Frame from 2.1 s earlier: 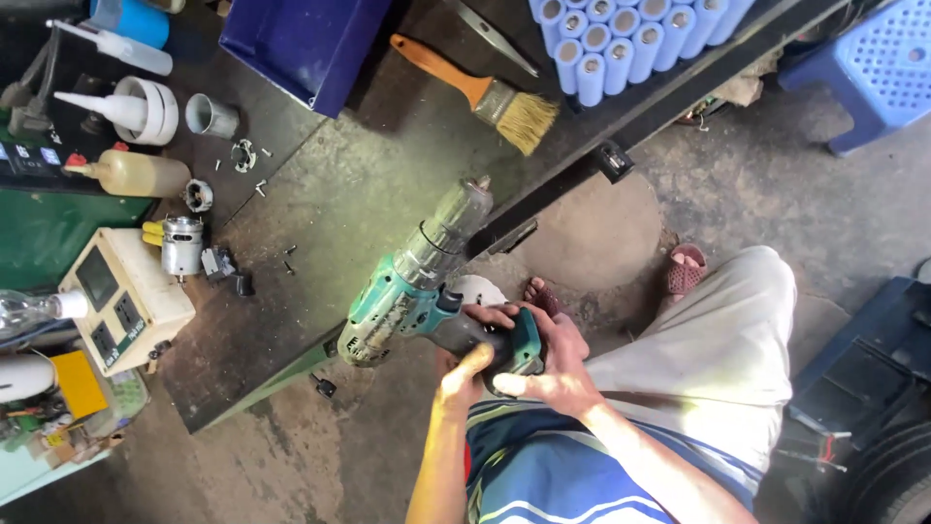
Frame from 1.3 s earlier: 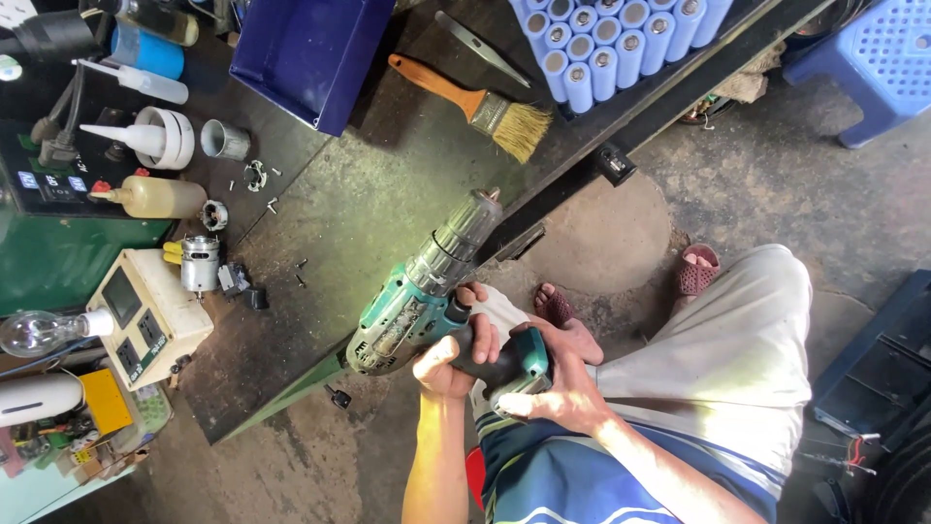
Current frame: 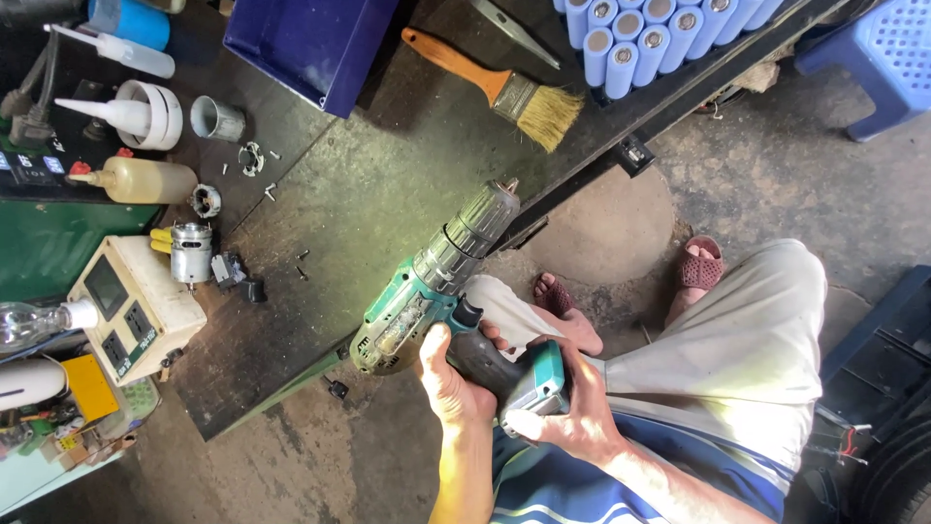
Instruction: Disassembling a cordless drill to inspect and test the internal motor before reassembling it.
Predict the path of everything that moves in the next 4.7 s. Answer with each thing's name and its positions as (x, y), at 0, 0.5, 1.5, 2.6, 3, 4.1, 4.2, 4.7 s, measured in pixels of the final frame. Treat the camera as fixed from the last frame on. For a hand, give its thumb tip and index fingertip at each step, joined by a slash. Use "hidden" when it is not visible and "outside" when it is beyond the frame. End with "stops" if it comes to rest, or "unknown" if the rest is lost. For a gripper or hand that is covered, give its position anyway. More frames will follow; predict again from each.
left hand: (444, 331)/(474, 323) (455, 344)/(479, 307) (457, 338)/(486, 302) (453, 340)/(483, 307) (468, 347)/(470, 324) (471, 339)/(468, 320) (474, 339)/(475, 314) (456, 414)/(438, 408)
right hand: (518, 422)/(530, 351) (516, 420)/(529, 351) (514, 422)/(529, 356) (511, 421)/(524, 355) (514, 417)/(528, 357) (510, 417)/(516, 354) (511, 416)/(516, 345) (538, 395)/(545, 325)

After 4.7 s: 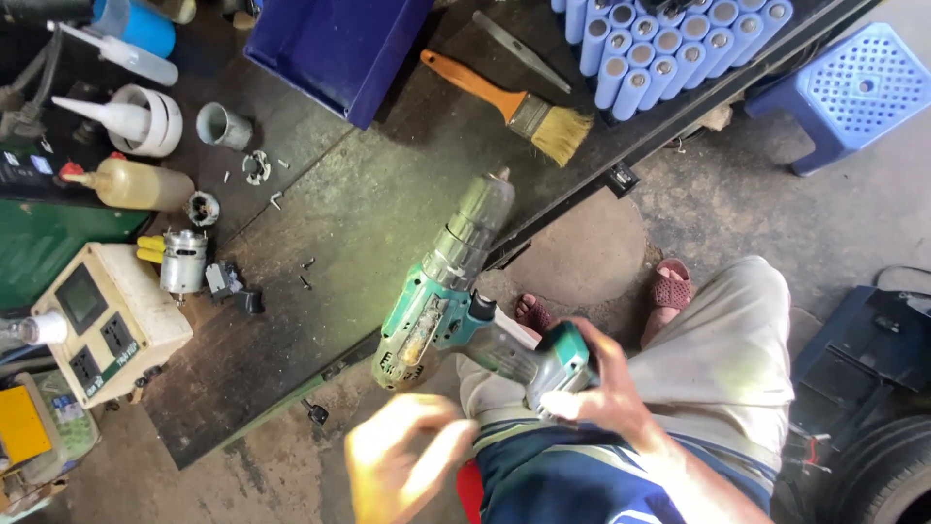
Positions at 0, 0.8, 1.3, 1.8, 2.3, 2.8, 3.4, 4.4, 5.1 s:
teal Makita cordless drill: (457, 317) (516, 408) (530, 448) (530, 440) (533, 442) (527, 428) (529, 426) (518, 435) (524, 427)
left hand: (472, 420)/(451, 416) (517, 432)/(485, 393) (546, 462)/(508, 411) (531, 459)/(498, 410) (537, 460)/(503, 413) (535, 441)/(496, 410) (532, 438)/(492, 409) (525, 454)/(475, 389) (532, 439)/(490, 402)
right hand: (546, 401)/(547, 334) (645, 390)/(623, 302) (542, 413)/(541, 404) (572, 424)/(546, 413) (570, 413)/(554, 412) (562, 415)/(548, 407) (561, 403)/(545, 396) (547, 413)/(531, 400) (551, 411)/(534, 398)

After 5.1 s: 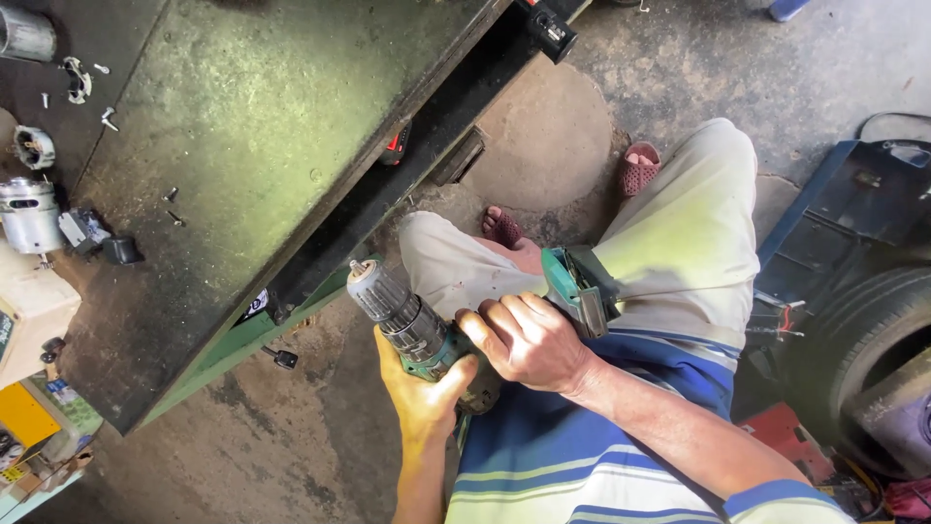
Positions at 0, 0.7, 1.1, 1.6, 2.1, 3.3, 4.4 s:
teal Makita cordless drill: (458, 344) (455, 341) (460, 340) (470, 362) (490, 349) (479, 353) (455, 340)
left hand: (471, 354)/(422, 323) (457, 352)/(419, 336) (462, 357)/(420, 343) (486, 394)/(449, 409) (479, 409)/(447, 408) (499, 378)/(440, 396) (446, 359)/(405, 321)
right hand: (483, 322)/(464, 311) (493, 344)/(471, 328) (487, 329)/(476, 333) (477, 322)/(466, 309) (515, 367)/(496, 310) (491, 364)/(496, 293) (504, 349)/(502, 335)

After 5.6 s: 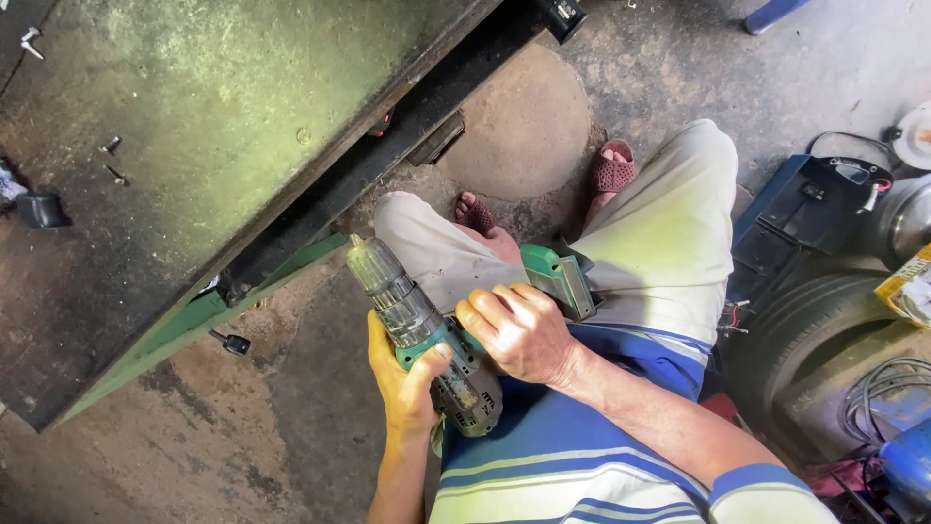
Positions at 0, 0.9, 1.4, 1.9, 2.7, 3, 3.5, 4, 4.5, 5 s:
teal Makita cordless drill: (455, 341) (451, 335) (459, 331) (479, 320) (494, 325) (501, 323) (515, 311) (500, 305) (506, 297) (500, 297)
left hand: (441, 350)/(415, 326) (400, 313)/(412, 326) (409, 299)/(432, 310) (417, 308)/(441, 302) (504, 372)/(472, 341) (511, 353)/(479, 328) (521, 340)/(496, 315) (500, 349)/(470, 306) (506, 338)/(475, 303) (506, 324)/(466, 302)
right hand: (477, 312)/(467, 310) (504, 349)/(477, 323) (629, 316)/(649, 252) (543, 338)/(532, 309) (524, 324)/(539, 311) (527, 315)/(512, 287) (538, 298)/(525, 277) (535, 287)/(525, 276) (536, 282)/(527, 269) (524, 290)/(518, 270)

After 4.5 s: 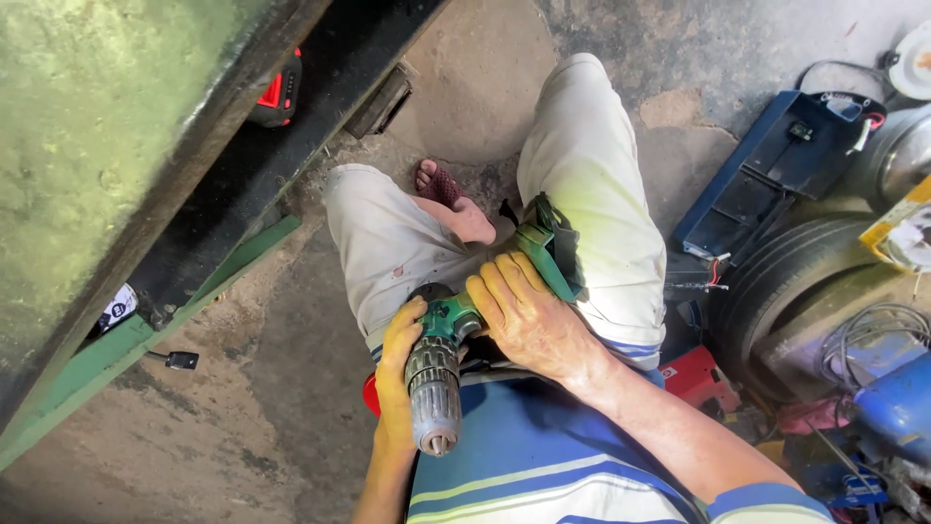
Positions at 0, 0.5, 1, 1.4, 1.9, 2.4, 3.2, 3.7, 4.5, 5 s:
teal Makita cordless drill: (455, 314) (449, 314) (459, 319) (460, 310) (462, 313) (431, 282) (449, 323) (510, 284) (483, 336) (474, 346)
left hand: (462, 356)/(419, 327) (459, 342)/(409, 325) (474, 338)/(440, 328) (466, 329)/(440, 322) (467, 336)/(443, 328) (433, 276)/(411, 262) (381, 311)/(397, 302) (476, 343)/(459, 275) (487, 352)/(470, 344) (352, 347)/(396, 276)
right hand: (488, 297)/(477, 280) (476, 303)/(468, 279) (462, 313)/(473, 279) (477, 299)/(480, 280) (478, 305)/(483, 280) (448, 309)/(452, 257) (455, 319)/(417, 317) (498, 334)/(492, 346) (461, 402)/(435, 410) (458, 393)/(444, 378)

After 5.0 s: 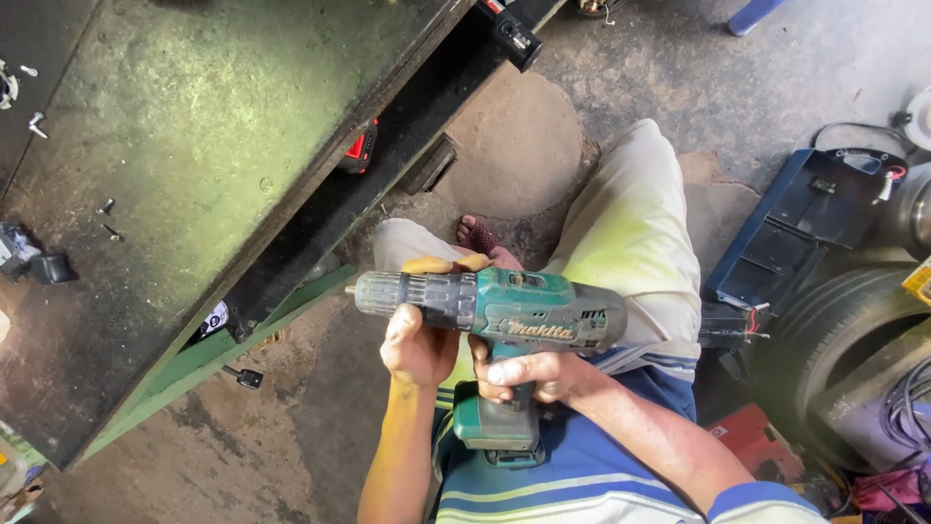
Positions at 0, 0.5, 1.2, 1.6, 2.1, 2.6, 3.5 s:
left hand: (412, 308)/(447, 264) (418, 313)/(437, 268) (416, 305)/(437, 264) (454, 322)/(471, 326) (454, 335)/(461, 320) (444, 304)/(448, 267) (443, 306)/(442, 256)
right hand: (492, 378)/(480, 366) (490, 373)/(487, 375) (497, 374)/(494, 378) (494, 381)/(496, 388) (496, 382)/(499, 390) (501, 375)/(477, 363) (494, 377)/(489, 380)

